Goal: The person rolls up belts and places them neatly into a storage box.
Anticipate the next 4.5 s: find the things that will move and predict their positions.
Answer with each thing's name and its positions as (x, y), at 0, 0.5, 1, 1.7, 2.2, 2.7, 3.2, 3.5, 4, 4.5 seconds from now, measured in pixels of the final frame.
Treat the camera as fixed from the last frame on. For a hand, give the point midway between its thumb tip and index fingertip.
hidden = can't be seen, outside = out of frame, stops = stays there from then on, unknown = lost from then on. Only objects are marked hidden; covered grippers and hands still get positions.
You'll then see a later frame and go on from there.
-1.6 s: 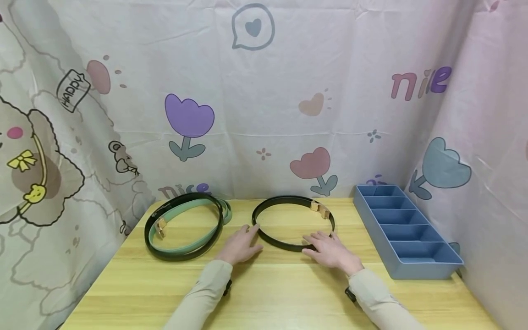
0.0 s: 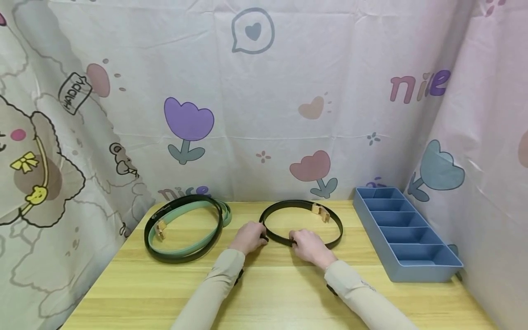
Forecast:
left hand: (262, 244) (269, 261) (260, 262) (263, 267) (271, 261) (272, 266) (271, 265) (269, 266) (273, 263) (275, 263)
right hand: (288, 247) (282, 241) (284, 245) (269, 259) (272, 265) (276, 262) (274, 263) (273, 263) (273, 258) (276, 260)

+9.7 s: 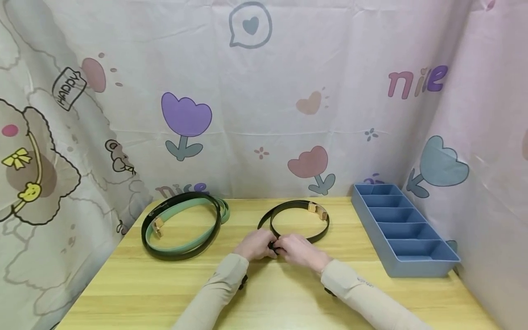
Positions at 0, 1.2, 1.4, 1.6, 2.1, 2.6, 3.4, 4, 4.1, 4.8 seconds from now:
left hand: (271, 257) (275, 257) (274, 259) (274, 260) (275, 257) (275, 256) (271, 255) (254, 254) stops

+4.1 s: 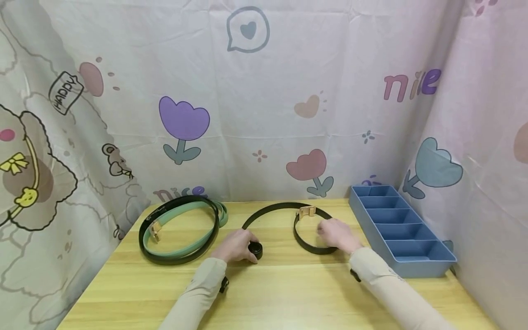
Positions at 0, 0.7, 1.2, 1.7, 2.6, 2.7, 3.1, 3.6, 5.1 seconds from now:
left hand: (253, 257) (256, 259) (264, 261) (269, 259) stops
right hand: (315, 238) (312, 233) (268, 257) stops

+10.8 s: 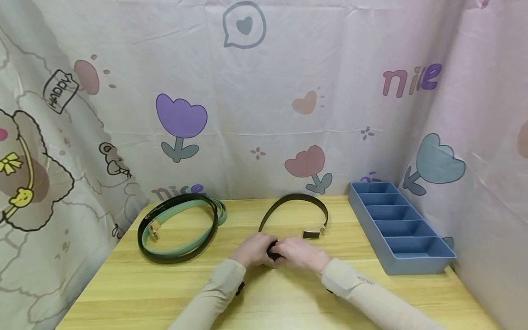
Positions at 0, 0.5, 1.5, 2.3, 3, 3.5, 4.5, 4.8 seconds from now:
black belt with gold buckle: (292, 225) (291, 226) (288, 228) (287, 228) (286, 229) stops
right hand: (269, 264) (272, 262) (271, 263) (268, 260) (267, 254) stops

